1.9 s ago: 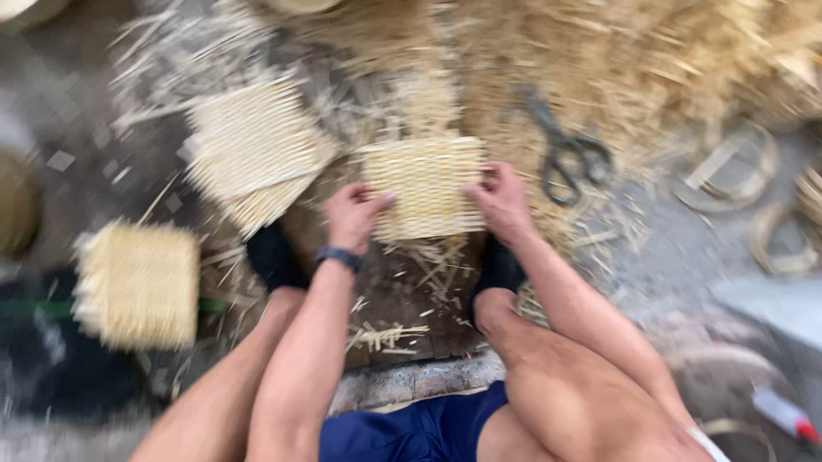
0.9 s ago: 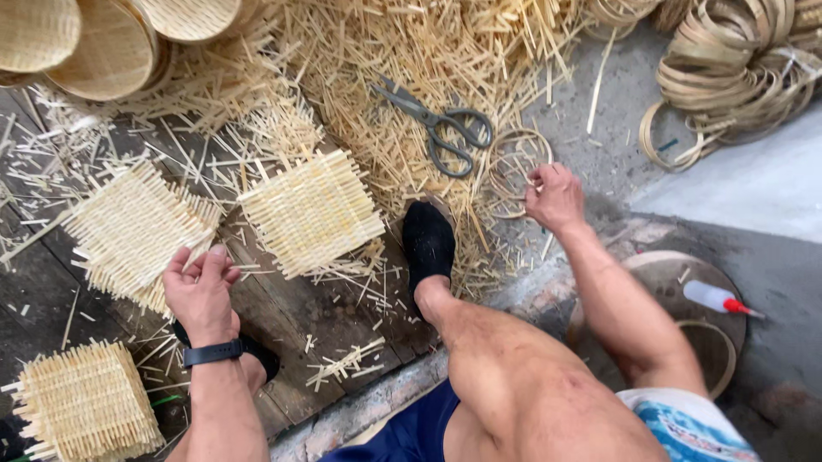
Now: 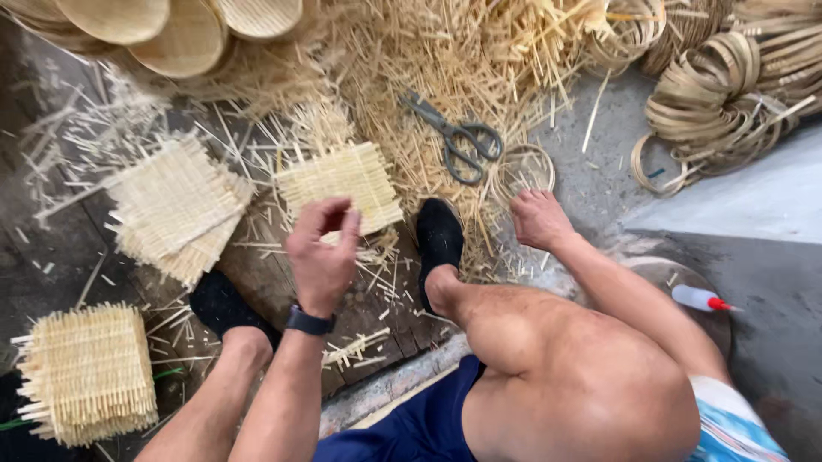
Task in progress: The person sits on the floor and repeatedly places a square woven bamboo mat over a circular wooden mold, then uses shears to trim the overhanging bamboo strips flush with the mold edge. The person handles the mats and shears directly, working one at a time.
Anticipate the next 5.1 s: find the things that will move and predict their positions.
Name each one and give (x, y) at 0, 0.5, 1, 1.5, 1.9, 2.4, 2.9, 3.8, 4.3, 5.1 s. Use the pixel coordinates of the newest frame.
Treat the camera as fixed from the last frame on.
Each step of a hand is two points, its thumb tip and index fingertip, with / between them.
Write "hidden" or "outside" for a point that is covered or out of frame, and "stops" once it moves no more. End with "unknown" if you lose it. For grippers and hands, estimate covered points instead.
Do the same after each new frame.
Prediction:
thin bamboo ring: (523, 177) (461, 212) (413, 227) (358, 203) (346, 194) (339, 200) (344, 206) (340, 203) (346, 204) (361, 211)
left hand: (354, 211)/(348, 200) (375, 188)/(398, 200) (287, 166)/(332, 213) (276, 185)/(275, 198) (241, 170)/(273, 185) (239, 174)/(266, 190) (274, 192)/(286, 199) (301, 215)/(289, 212) (303, 216)/(293, 214) (331, 167)/(331, 169)
right hand: (515, 219)/(515, 214) (411, 183)/(407, 170) (317, 208)/(325, 204) (350, 152)/(359, 186) (360, 135)/(344, 170) (365, 152)/(346, 183) (355, 171)/(350, 184) (362, 188)/(365, 180) (366, 189)/(369, 181) (352, 241)/(355, 255)

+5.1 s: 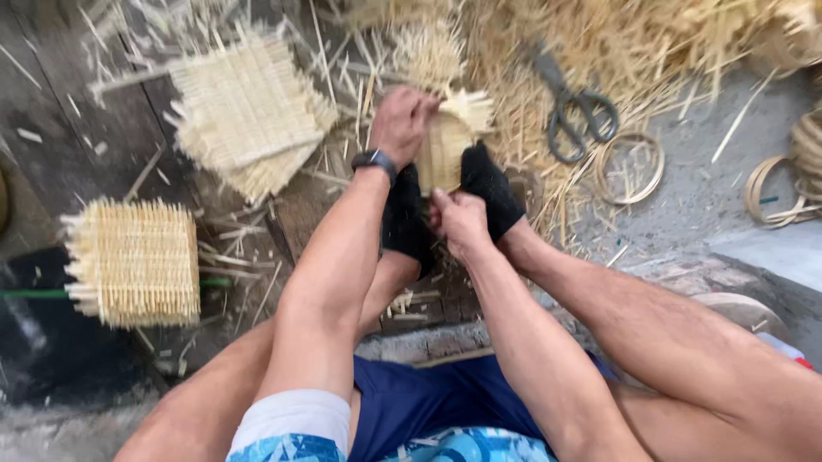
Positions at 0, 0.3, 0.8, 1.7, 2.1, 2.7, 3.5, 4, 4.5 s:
square woven bamboo mat: (444, 144) (450, 137) (443, 149) (476, 151) (493, 137) (449, 127) (445, 135) (451, 132) (456, 135)
large metal shears: (568, 100) (568, 100) (568, 100) (568, 100) (561, 113) (550, 153) (522, 174) (529, 172) (514, 143)
round wooden mold with block handle: hidden hidden hidden (450, 132) (458, 145) (434, 143) (437, 149) (443, 148) (446, 151)
left hand: (437, 97)/(435, 99) (441, 91)/(437, 101) (433, 110)/(423, 128) (456, 175)/(473, 170) (455, 182)/(491, 123) (461, 168)/(433, 112) (432, 183)/(450, 132) (464, 171)/(428, 122) (468, 175)/(437, 122)
right hand: (433, 186)/(432, 202) (438, 185)/(437, 204) (466, 128)/(476, 142) (647, 132)/(650, 130) (571, 162)/(595, 132) (524, 189)/(531, 190) (508, 199)/(517, 205) (529, 197)/(557, 173) (534, 161)/(553, 148)

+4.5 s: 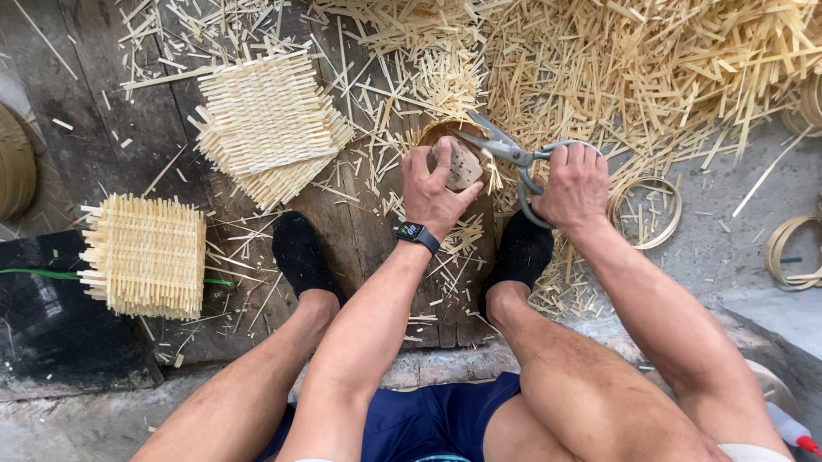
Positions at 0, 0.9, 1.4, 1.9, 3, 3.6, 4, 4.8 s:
square woven bamboo mat: (456, 154) (466, 159) (464, 166) (459, 168) (460, 170) (460, 176) stops
large metal shears: (527, 159) (533, 150) (540, 157) (540, 161) (529, 154) (531, 158) (522, 146) (525, 142)
round wooden mold with block handle: (455, 162) (467, 165) (466, 171) (462, 174) (462, 175) (460, 182) (458, 176) (451, 180)
left hand: (475, 187)/(447, 133) (481, 184)/(455, 133) (454, 194)/(485, 149) (483, 208)/(449, 144) (463, 205)/(461, 160) (466, 210)/(444, 148) (472, 208)/(416, 131) (475, 205)/(417, 154)
right hand: (545, 179)/(565, 168) (546, 168)/(570, 149) (558, 163)/(575, 165) (562, 167)/(575, 160) (540, 177)/(569, 160) (559, 166)/(569, 156) (561, 143)/(566, 144) (539, 164)/(562, 155)

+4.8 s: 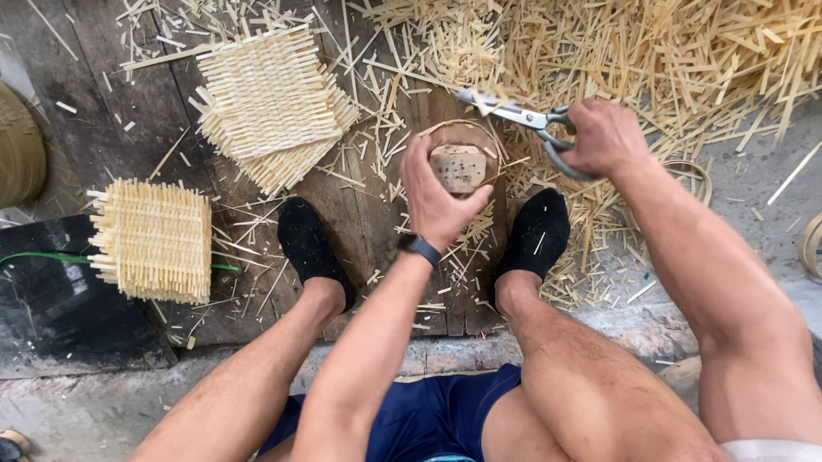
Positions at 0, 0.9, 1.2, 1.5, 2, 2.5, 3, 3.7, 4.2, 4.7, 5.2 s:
square woven bamboo mat: (462, 157) (458, 155) (457, 156) (462, 162) (464, 166) (476, 176) (470, 171) (463, 167) (467, 166) (427, 171) hidden
large metal shears: (539, 122) (538, 139) (538, 140) (533, 140) (598, 103) (628, 95) stops
round wooden mold with block handle: (460, 163) (458, 160) (457, 161) (462, 167) (461, 169) (477, 179) (469, 167) (461, 167) (488, 185) (499, 185) (488, 182)
left hand: (485, 189)/(423, 136) (475, 189)/(458, 128) (470, 192)/(463, 132) (465, 201)/(480, 146) (436, 136)/(432, 138) (465, 144)/(459, 138) (433, 166)/(445, 169) (438, 189)/(443, 183) (457, 182)/(451, 158) (419, 127)/(419, 138) (436, 50)/(446, 82)
right hand: (555, 145)/(580, 136) (544, 162)/(578, 131) (575, 142)/(585, 142) (545, 163)/(581, 138) (601, 138)/(622, 123) (506, 159)/(509, 158) (509, 176)/(503, 177) (495, 179)/(502, 184) (472, 193)/(501, 173) (521, 186)/(511, 174) (513, 188)/(499, 165)

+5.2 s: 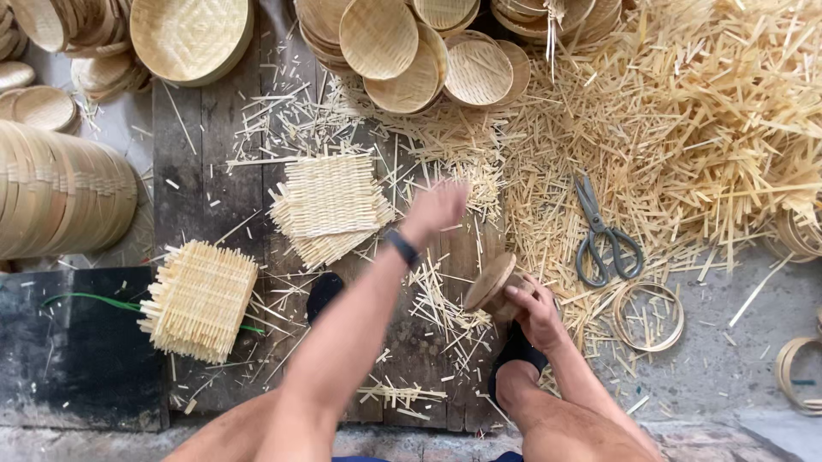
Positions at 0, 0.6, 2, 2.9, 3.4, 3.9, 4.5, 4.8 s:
square woven bamboo mat: (331, 195) (323, 192) (467, 259) stops
thin bamboo ring: (647, 316) (647, 316) (647, 316) (688, 315) (609, 395) (511, 356) (465, 296) (454, 268)
round wooden mold with block handle: (495, 285) (463, 256) hidden hidden hidden hidden hidden hidden
left hand: (461, 185)/(465, 207) (355, 222)/(339, 187) (425, 265)/(416, 251) (397, 236)/(388, 225) (548, 294)/(554, 308) (449, 230)/(472, 282) (439, 230)/(429, 246) (416, 216)/(417, 231)
right hand: (515, 291)/(504, 272) (488, 268)/(480, 265) (493, 265)/(500, 257) (657, 330)/(649, 335) (582, 319)/(589, 308) (459, 292)/(476, 290) (512, 237)/(505, 266) (501, 254)/(500, 250)

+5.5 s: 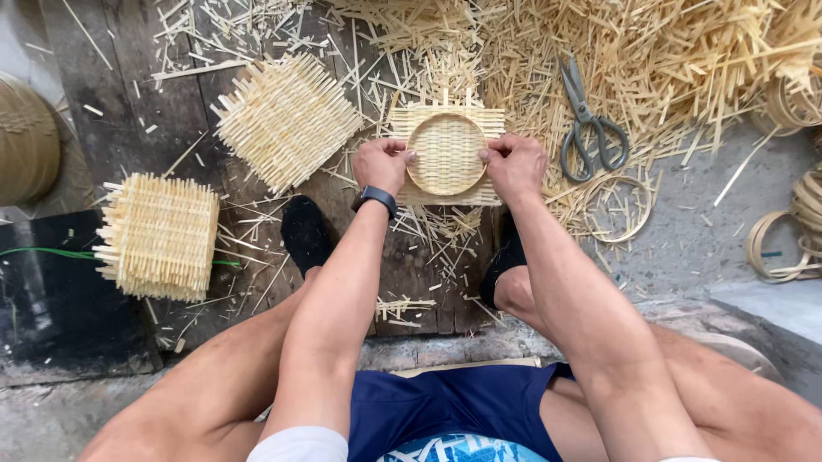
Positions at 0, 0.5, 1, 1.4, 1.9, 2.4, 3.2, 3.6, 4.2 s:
square woven bamboo mat: (447, 154) (447, 154) (447, 154) (453, 157) (465, 156) (464, 162) (446, 172) (460, 160) (469, 162)
thin bamboo ring: (447, 154) (449, 158) (444, 157) (451, 167) (463, 163) (465, 161) (447, 171) (461, 160) hidden
round wooden mold with block handle: hidden hidden hidden hidden hidden hidden hidden (535, 213) (457, 174)
left hand: (410, 154)/(403, 147) (411, 157)/(402, 153) (410, 155)/(402, 151) (437, 131)/(432, 126) (464, 115)/(467, 109) (461, 116)/(457, 131) (413, 146)/(413, 154) (460, 139)/(452, 110) (469, 207)/(444, 159)
right hand: (483, 152)/(490, 145) (487, 155)/(493, 147) (485, 158)/(490, 150) (483, 158)/(496, 179) (450, 199)/(448, 220) (483, 131)/(495, 155) (422, 129)/(442, 138) (614, 98)/(627, 89) (573, 169)/(600, 147)

